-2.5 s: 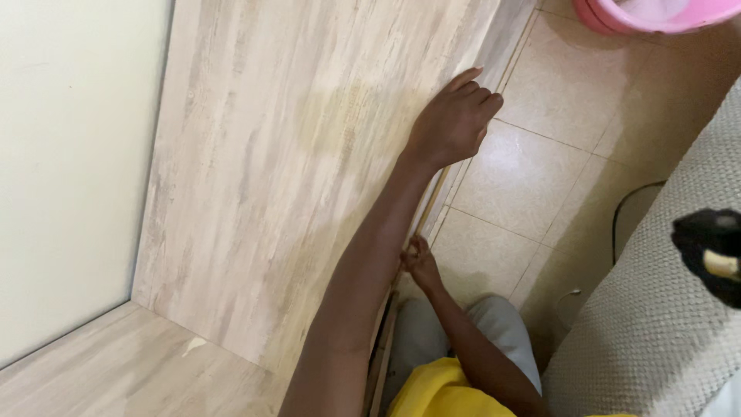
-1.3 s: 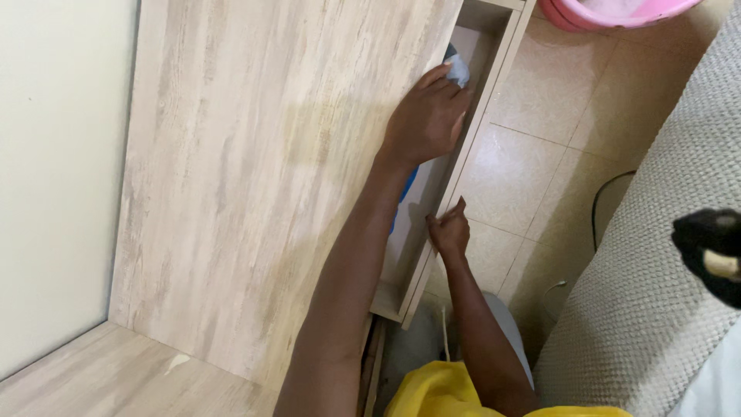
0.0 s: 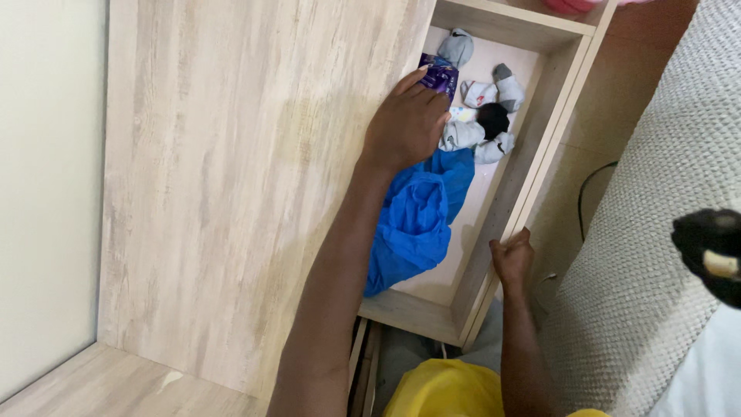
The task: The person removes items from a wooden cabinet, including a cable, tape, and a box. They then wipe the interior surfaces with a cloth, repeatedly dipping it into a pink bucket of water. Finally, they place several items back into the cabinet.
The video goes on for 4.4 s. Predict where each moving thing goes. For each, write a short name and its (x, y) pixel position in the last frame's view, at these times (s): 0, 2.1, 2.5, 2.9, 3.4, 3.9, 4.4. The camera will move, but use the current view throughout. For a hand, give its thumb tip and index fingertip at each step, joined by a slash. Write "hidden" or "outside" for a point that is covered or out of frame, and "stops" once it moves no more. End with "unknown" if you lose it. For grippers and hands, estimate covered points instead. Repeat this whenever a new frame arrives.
wooden drawer: (480, 185) (480, 167) stops
blue fabric bag: (415, 220) hidden hidden outside stops
bundle of purple packet, striped cloth and white bag: (438, 79) (438, 79) (438, 79) (438, 79) (437, 107) (422, 155) (426, 88)
left hand: (447, 118)/(442, 111) (442, 118)/(444, 97) (445, 124)/(447, 91) (442, 113)/(441, 105) stops

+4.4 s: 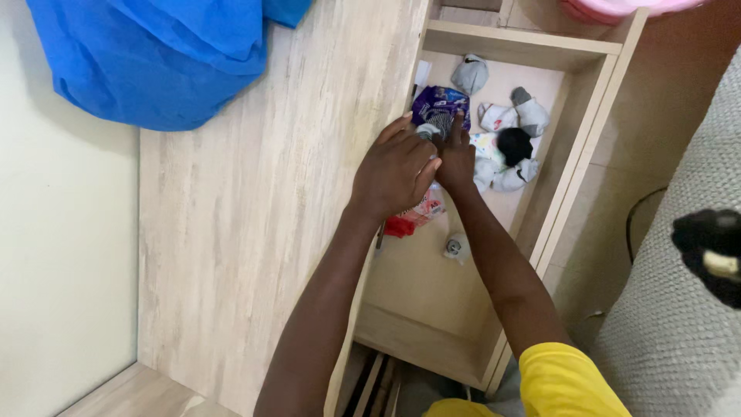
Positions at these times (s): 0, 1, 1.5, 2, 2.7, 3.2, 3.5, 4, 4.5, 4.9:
bundle of purple packet, striped cloth and white bag: (438, 122) (454, 147) (505, 163) (525, 75) (210, 166) (215, 176) stops
bunch of grey and white socks: (506, 115) (506, 115) (506, 115) (506, 115) (506, 115) (506, 115) (512, 99) (504, 169) (465, 254) (465, 228)
black rolled sock: (514, 145) (514, 145) (514, 145) (514, 145) (514, 145) (514, 145) (514, 145) (476, 179) (429, 246) (435, 238)
small pastel patterned packet: (486, 147) (486, 147) (486, 147) (486, 147) (486, 147) (486, 147) (486, 147) (461, 213) (412, 269) (414, 274)
rolled grey sock with black mark: (516, 175) (516, 175) (516, 175) (516, 175) (516, 175) (516, 175) (511, 192) (500, 224) (442, 300) (449, 312)
left hand: (436, 159)/(428, 157) (437, 158)/(432, 159) (435, 160)/(429, 158) (429, 168)/(425, 157) (423, 172)/(414, 173) (423, 174)/(420, 172) (425, 173)/(422, 172) (425, 165)/(423, 164) stops
right hand: (428, 155)/(431, 135) (463, 159)/(474, 131) (512, 172)/(528, 152) (508, 101)/(547, 57) (212, 211)/(166, 130) (532, 112)/(538, 105) (470, 114)/(465, 70) (468, 204)/(493, 138) (443, 269)/(446, 233) (457, 230)/(457, 218)

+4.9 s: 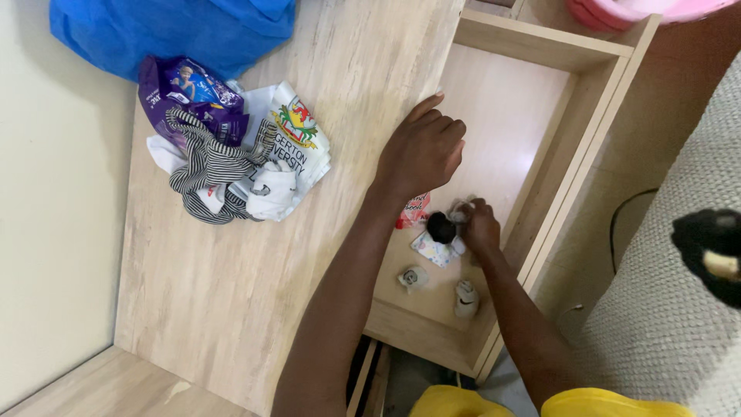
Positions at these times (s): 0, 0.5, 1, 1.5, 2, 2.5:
bunch of grey and white socks: (465, 220) (452, 232) (528, 172) (245, 80) stops
black rolled sock: (440, 227) (397, 241) stops
red and white plastic packet: (413, 211) (413, 211) (413, 211) (413, 211) (412, 215) (409, 228)
left hand: (458, 145)/(456, 138) (458, 142)/(456, 138) (452, 137)/(449, 136) (440, 136)/(440, 139) (445, 136)/(444, 136) (446, 135)/(446, 136)
right hand: (461, 221)/(461, 209) (424, 234)/(427, 210) (505, 168)/(519, 150) (206, 120)/(185, 19) (410, 181)/(420, 163) (396, 195)/(403, 176)

